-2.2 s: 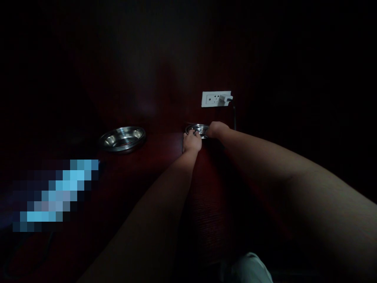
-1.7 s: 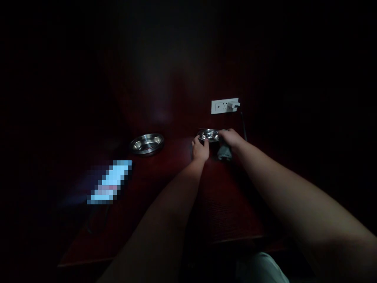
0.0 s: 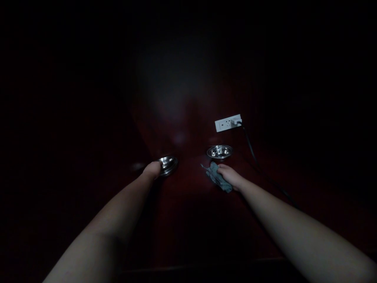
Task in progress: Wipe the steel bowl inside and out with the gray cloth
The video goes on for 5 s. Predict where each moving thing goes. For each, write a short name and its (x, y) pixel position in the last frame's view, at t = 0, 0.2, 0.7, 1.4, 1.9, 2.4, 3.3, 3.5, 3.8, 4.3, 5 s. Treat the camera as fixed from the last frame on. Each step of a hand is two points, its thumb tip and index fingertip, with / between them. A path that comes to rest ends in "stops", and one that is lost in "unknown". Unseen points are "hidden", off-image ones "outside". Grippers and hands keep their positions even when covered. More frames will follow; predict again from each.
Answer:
steel bowl: (166, 165) (165, 165) (199, 165) (203, 172) (203, 173) (203, 172) (208, 173) (208, 173) (208, 173) (213, 178) (217, 184)
gray cloth: (219, 178) (216, 177) (224, 178) (223, 185) (226, 185) (201, 174) (203, 186) (205, 185) (206, 184) (206, 184) (207, 175)
left hand: (164, 171)/(164, 167) (160, 164)/(162, 163) (187, 177)/(190, 176) (193, 180)/(189, 163) (192, 179)/(191, 171) (195, 180)/(192, 167) (196, 179)/(198, 179) (196, 180)/(197, 176) (198, 177)/(196, 168) (202, 180)/(204, 171) (203, 181)/(206, 175)
right hand: (215, 172)/(215, 171) (214, 172)/(213, 171) (217, 162)/(217, 165) (216, 167)/(213, 167) (216, 163)/(215, 165) (208, 176)/(203, 173) (205, 189)/(202, 189) (211, 187)/(208, 187) (209, 187)/(207, 186) (204, 189)/(201, 187) (210, 175)/(209, 170)

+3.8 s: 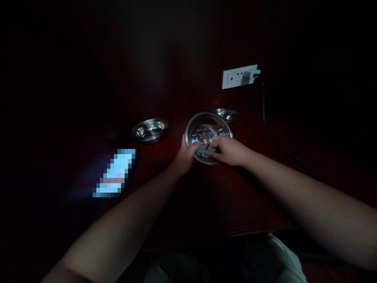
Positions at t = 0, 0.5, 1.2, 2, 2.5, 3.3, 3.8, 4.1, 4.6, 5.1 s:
steel bowl: (209, 138) (216, 144) (220, 151) stops
gray cloth: (206, 151) (209, 151) (210, 140) (207, 139) (210, 138) (208, 143) (208, 144) (209, 145) (212, 145) hidden
left hand: (200, 142)/(194, 132) (206, 146)/(206, 135) (208, 147)/(208, 140) (207, 147)/(205, 141) (207, 147)/(205, 141) (208, 148)/(204, 141) (208, 150)/(204, 140) (207, 147)/(204, 139) (207, 150)/(206, 140) (207, 151)/(205, 141)
right hand: (210, 154)/(207, 154) (206, 156)/(202, 154) (214, 140)/(213, 134) (218, 146)/(214, 144) (216, 134)/(215, 140) (208, 144)/(211, 149) (206, 147)/(208, 147) (208, 147)/(209, 151) (217, 139)/(212, 138) unknown

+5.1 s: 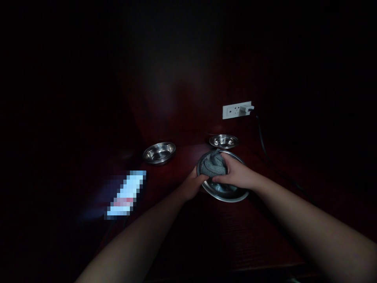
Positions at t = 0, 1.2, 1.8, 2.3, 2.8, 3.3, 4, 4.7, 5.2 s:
steel bowl: (224, 175) (215, 168) (216, 169) (217, 170) (216, 171) (219, 172) (216, 168) stops
gray cloth: hidden (208, 174) (213, 174) (212, 175) (215, 180) (215, 189) (210, 188) (214, 189) (216, 186)
left hand: (211, 176)/(209, 165) (198, 161)/(200, 160) (199, 163)/(202, 162) (203, 163)/(205, 160) (204, 164)/(205, 160) (205, 165)/(207, 159) (200, 162)/(206, 165) (208, 173)/(210, 176) (207, 169)/(206, 162)

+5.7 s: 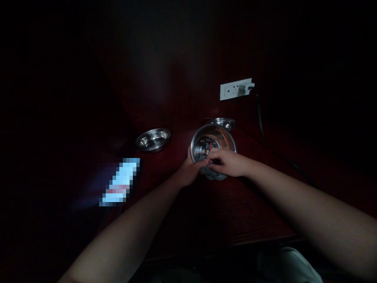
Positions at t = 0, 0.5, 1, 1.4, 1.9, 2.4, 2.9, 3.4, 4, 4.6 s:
gray cloth: (214, 171) (211, 170) (210, 169) stops

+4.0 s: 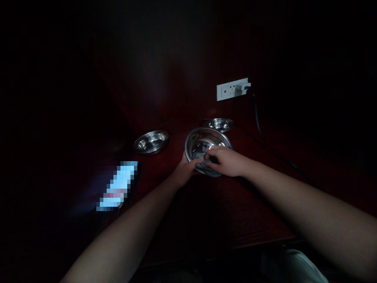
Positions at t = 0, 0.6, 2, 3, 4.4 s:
gray cloth: (207, 167) (207, 168) (207, 166) (206, 152) (216, 174)
left hand: (204, 158)/(196, 146) (204, 158)/(196, 147) (204, 158)/(198, 146) (204, 165)/(207, 157) (203, 158)/(191, 143)

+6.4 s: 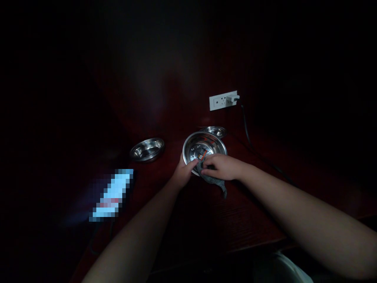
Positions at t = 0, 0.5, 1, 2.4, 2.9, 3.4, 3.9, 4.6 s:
right hand: (202, 173)/(206, 173) (202, 170)/(205, 172) (203, 170)/(204, 172) (203, 169)/(205, 171) (202, 177)/(203, 172) (202, 176)/(198, 172) (202, 177)/(200, 174) (203, 177)/(203, 174)

